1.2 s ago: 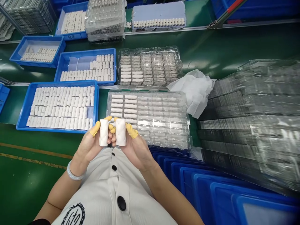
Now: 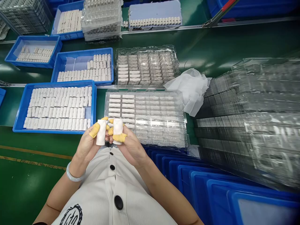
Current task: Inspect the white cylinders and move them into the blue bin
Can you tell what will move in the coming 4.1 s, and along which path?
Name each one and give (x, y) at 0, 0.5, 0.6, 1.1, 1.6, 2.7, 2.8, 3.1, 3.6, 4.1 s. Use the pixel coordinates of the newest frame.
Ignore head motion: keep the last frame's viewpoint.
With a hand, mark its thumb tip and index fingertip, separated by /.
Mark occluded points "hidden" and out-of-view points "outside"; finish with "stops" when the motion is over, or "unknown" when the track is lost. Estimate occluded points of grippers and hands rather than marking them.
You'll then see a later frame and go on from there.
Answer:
white cylinder: (101, 133) (99, 130) (100, 130) (100, 129) (101, 131) (102, 130) (101, 130) (101, 133) (114, 133) (127, 137)
white cylinder: (118, 131) (118, 134) (119, 134) (116, 132) (120, 133) (118, 133) (118, 133) (119, 134) (122, 135) (127, 132)
left hand: (100, 122)/(108, 120) (96, 119)/(105, 118) (96, 119)/(107, 118) (96, 118)/(109, 118) (97, 118)/(108, 118) (100, 117)/(110, 123) (99, 118)/(109, 122) (100, 119)/(111, 125) (112, 129)/(114, 122) (103, 124)/(103, 122)
right hand: (113, 135)/(111, 124) (115, 129)/(111, 122) (116, 127)/(111, 123) (123, 118)/(110, 118) (118, 124)/(114, 123) (121, 119)/(111, 120) (124, 117)/(111, 119) (119, 123)/(117, 126) (114, 131)/(116, 125) (133, 140)/(128, 136)

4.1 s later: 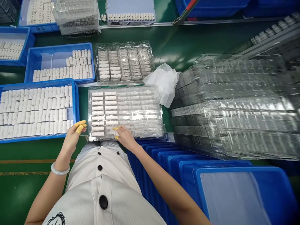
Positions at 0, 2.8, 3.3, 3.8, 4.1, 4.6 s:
white cylinder: (68, 126) (75, 125) (78, 126) (83, 127) (86, 131) (84, 131)
white cylinder: (72, 124) (76, 121) (81, 124) (93, 128) (97, 132) (95, 132)
left hand: (84, 124)/(85, 122) (75, 119)/(74, 118) unknown

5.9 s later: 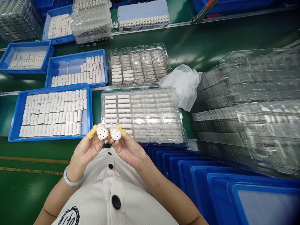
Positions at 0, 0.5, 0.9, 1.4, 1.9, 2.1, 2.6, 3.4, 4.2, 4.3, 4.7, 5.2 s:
white cylinder: (102, 132) (102, 131) (99, 134) (94, 133) (93, 134) (95, 136) (94, 135) (97, 133) (99, 133) (98, 133) (97, 133) (100, 134)
white cylinder: (115, 133) (114, 131) (115, 132) (110, 133) (111, 135) (113, 136) (110, 135) (114, 134) (116, 137) (115, 136) (115, 136) (121, 137)
left hand: (95, 128)/(101, 126) (95, 127)/(100, 125) (96, 126)/(106, 124) (92, 123)/(105, 124) (93, 124)/(102, 123) (94, 124)/(104, 127) (93, 123)/(102, 123) (94, 124)/(104, 123) (95, 123)/(105, 123) (95, 124)/(104, 123) (93, 122)/(103, 121) (97, 122)/(108, 125)
right hand: (115, 125)/(109, 129) (115, 124)/(109, 127) (112, 128)/(109, 127) (118, 120)/(104, 131) (112, 130)/(108, 126) (112, 131)/(108, 131) (116, 124)/(104, 124) (120, 122)/(105, 125) (118, 125)/(111, 125) (120, 123)/(110, 123) (119, 125)/(111, 123) (120, 125)/(113, 123)

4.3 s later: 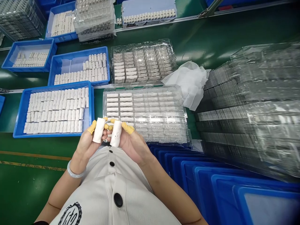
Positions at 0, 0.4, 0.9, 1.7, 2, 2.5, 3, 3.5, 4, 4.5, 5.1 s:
white cylinder: (98, 130) (98, 130) (100, 132) (108, 131) (113, 131) (146, 121) (144, 133) (145, 136) stops
white cylinder: (116, 134) (115, 134) (121, 134) (123, 133) (121, 133) (146, 117) (144, 129) (145, 131) stops
white cylinder: (78, 115) (78, 115) (78, 115) (78, 115) (78, 115) (78, 115) (78, 115) (78, 114) (84, 114) (101, 128) (102, 134)
white cylinder: (82, 114) (82, 114) (82, 114) (82, 114) (82, 114) (82, 114) (82, 114) (82, 112) (88, 115) (109, 130) (112, 133)
left hand: (96, 121)/(106, 121) (94, 120)/(104, 119) (98, 120)/(109, 123) (101, 120)/(113, 123) (109, 123)/(113, 120) (99, 126)/(100, 125) (82, 126)/(83, 125) (85, 115)/(78, 113) (92, 118)/(88, 114) (102, 133)/(104, 118) (102, 138)/(105, 126)
right hand: (121, 121)/(111, 121) (120, 123)/(112, 121) (121, 123)/(114, 121) (118, 128)/(117, 123) (110, 131)/(113, 126) (140, 124)/(140, 120) (145, 134)/(141, 132) (144, 134)/(141, 134) (121, 129)/(118, 124) (109, 134)/(108, 126) (112, 136)/(109, 124)

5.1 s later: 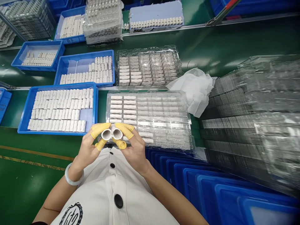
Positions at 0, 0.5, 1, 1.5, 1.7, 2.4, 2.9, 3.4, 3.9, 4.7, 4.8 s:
white cylinder: (117, 134) (117, 141) (122, 133) (122, 131) (122, 131) (128, 133) (121, 134) (121, 136) (122, 136) (124, 138) (125, 139)
left hand: (106, 138)/(110, 126) (103, 134)/(109, 127) (101, 127)/(107, 125) (101, 127)/(107, 125) (101, 126)/(106, 124) (102, 124)/(111, 122) stops
right hand: (117, 137)/(115, 125) (115, 138)/(113, 131) (124, 122)/(118, 129) (124, 121)/(118, 128) (123, 121)/(118, 128) (121, 127)/(119, 132) (128, 120)/(112, 122) (122, 125)/(112, 122) (126, 122)/(114, 123) (121, 128)/(115, 127) (120, 131)/(116, 130)

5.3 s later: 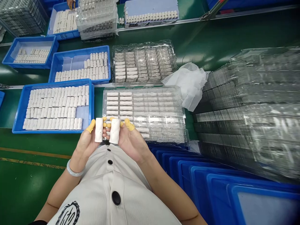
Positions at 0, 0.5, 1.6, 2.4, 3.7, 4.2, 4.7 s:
white cylinder: (99, 130) (101, 129) (114, 127) (143, 124) stops
white cylinder: (114, 131) (117, 132) (126, 127) (143, 119) stops
white cylinder: (76, 124) (76, 124) (76, 124) (76, 124) (80, 118) (102, 123) (105, 129)
white cylinder: (80, 124) (80, 124) (80, 124) (80, 124) (84, 118) (111, 125) (116, 129)
left hand: (95, 120)/(105, 119) (96, 120)/(106, 119) (106, 120)/(112, 119) (90, 119)/(91, 118) (87, 120)/(81, 117) (105, 127)/(105, 119) (106, 133)/(108, 121)
right hand: (124, 116)/(110, 119) (119, 121)/(111, 118) (112, 128)/(113, 123) (143, 122)/(137, 119) (118, 127)/(113, 123) (107, 129)/(107, 123) (115, 130)/(111, 121)

